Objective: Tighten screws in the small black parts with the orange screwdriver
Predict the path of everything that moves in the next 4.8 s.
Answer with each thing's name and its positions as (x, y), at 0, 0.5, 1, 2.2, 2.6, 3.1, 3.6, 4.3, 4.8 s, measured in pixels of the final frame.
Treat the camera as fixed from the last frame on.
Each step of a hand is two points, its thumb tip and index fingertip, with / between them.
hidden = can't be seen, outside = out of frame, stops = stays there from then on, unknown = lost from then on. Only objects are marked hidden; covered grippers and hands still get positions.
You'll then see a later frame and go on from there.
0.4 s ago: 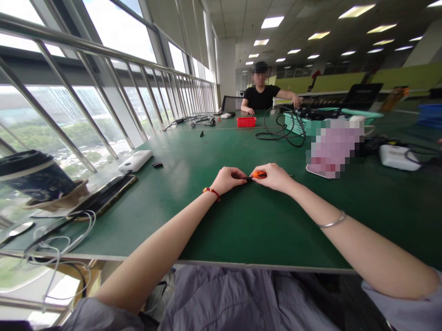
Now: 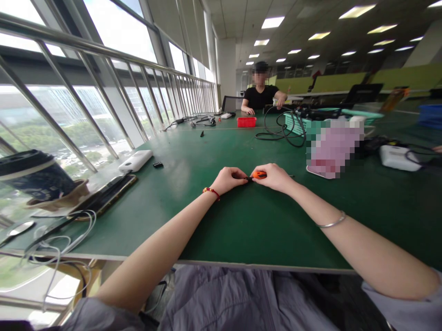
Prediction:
orange and black screwdriver: (261, 174) (260, 174) (260, 174) (270, 162) (268, 162) (268, 164) (267, 166) (261, 158) (262, 162)
right hand: (254, 180)/(252, 178) (253, 179)/(252, 178) (253, 179)/(253, 179) (260, 154)/(267, 165) (258, 158)/(262, 165) (255, 160)/(259, 160) (255, 161)/(258, 160) (255, 164)/(265, 140) (254, 165)/(264, 142)

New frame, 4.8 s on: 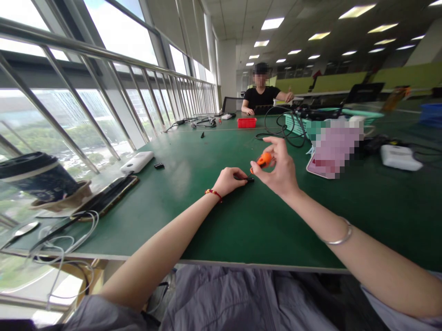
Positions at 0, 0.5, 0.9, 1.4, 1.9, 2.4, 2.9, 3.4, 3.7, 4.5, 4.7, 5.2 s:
orange and black screwdriver: (261, 163) (262, 165) (259, 157) (262, 161) (267, 167) (273, 163) (273, 163) (271, 162) (267, 155) (270, 162) (267, 155) (268, 156)
right hand: (253, 166)/(263, 143) (252, 165)/(263, 143) (254, 163)/(267, 139) (253, 165)/(263, 141) (254, 164)/(257, 160) (268, 160)/(270, 168) (265, 159)/(268, 164) (261, 157)/(263, 159) (259, 157)/(271, 141) (261, 156)/(264, 157) (257, 160)/(272, 138) (260, 159)/(271, 140)

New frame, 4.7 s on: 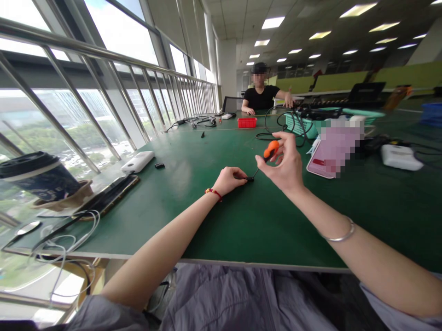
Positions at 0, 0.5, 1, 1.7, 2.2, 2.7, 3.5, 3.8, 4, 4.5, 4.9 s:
orange and black screwdriver: (267, 154) (268, 156) (266, 151) (271, 162) (274, 161) (273, 161) (270, 155) (271, 162) (269, 153) (271, 154) (270, 159)
right hand: (258, 160)/(272, 138) (260, 159)/(272, 140) (258, 159)/(271, 139) (260, 155)/(266, 156) (263, 152)/(268, 154) (263, 153)/(268, 156) (260, 158)/(270, 143) (262, 157)/(264, 160) (260, 159)/(269, 142) (261, 158)/(270, 141) (262, 157)/(263, 155)

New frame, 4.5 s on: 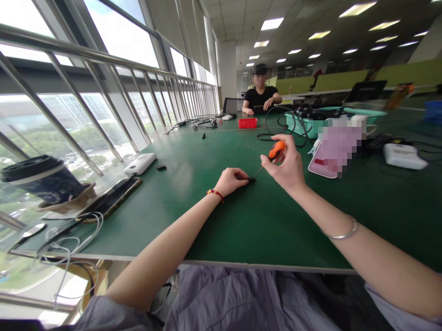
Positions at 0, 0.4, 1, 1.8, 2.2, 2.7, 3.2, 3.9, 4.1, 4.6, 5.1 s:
orange and black screwdriver: (272, 154) (271, 160) (273, 163) (259, 177) (260, 175) (260, 177) (260, 181) (266, 170) (265, 172) stops
right hand: (262, 158)/(271, 141) (264, 158)/(264, 156) (265, 156)/(264, 163) (255, 179)/(253, 180) (256, 177)/(254, 178) (257, 182)/(253, 182) (256, 187)/(255, 185) (263, 174)/(261, 172) (263, 176)/(260, 174) (257, 180)/(255, 177) (260, 179)/(257, 177)

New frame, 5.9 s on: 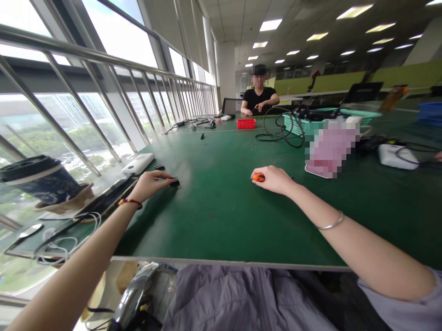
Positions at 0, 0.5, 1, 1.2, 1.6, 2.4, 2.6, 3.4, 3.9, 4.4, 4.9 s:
orange and black screwdriver: (260, 177) (260, 178) (259, 178) (259, 174) (260, 176) (273, 159) (274, 163) (267, 167) (266, 167) (259, 158) (261, 159)
small black part: (175, 183) (174, 183) (186, 182) (228, 183) (250, 184) (249, 182) stops
left hand: (176, 182)/(172, 181) (175, 182)/(172, 182) (187, 183)/(185, 182) (228, 185)/(225, 184) (250, 186)/(250, 185) (247, 185)/(248, 183) stops
right hand: (256, 182)/(253, 180) (255, 182)/(253, 182) (255, 182)/(252, 181) (255, 178)/(250, 177) (255, 181)/(254, 181) (261, 157)/(262, 157) (266, 152)/(269, 163) (254, 162)/(262, 171) (254, 162)/(262, 171) (254, 167)/(259, 153) (255, 166)/(258, 152)

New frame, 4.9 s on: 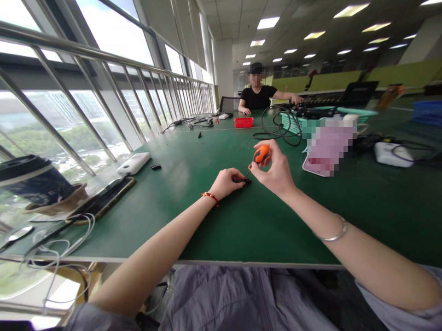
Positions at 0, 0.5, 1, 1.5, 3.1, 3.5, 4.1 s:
orange and black screwdriver: (258, 157) (262, 164) (261, 166) (262, 167) (219, 220) (245, 173) (260, 158)
right hand: (252, 164)/(255, 150) (252, 162)/(254, 155) (249, 164)/(251, 160) (247, 163)/(250, 162) (235, 215)/(221, 209) (241, 181)/(240, 176) (253, 165)/(257, 165)

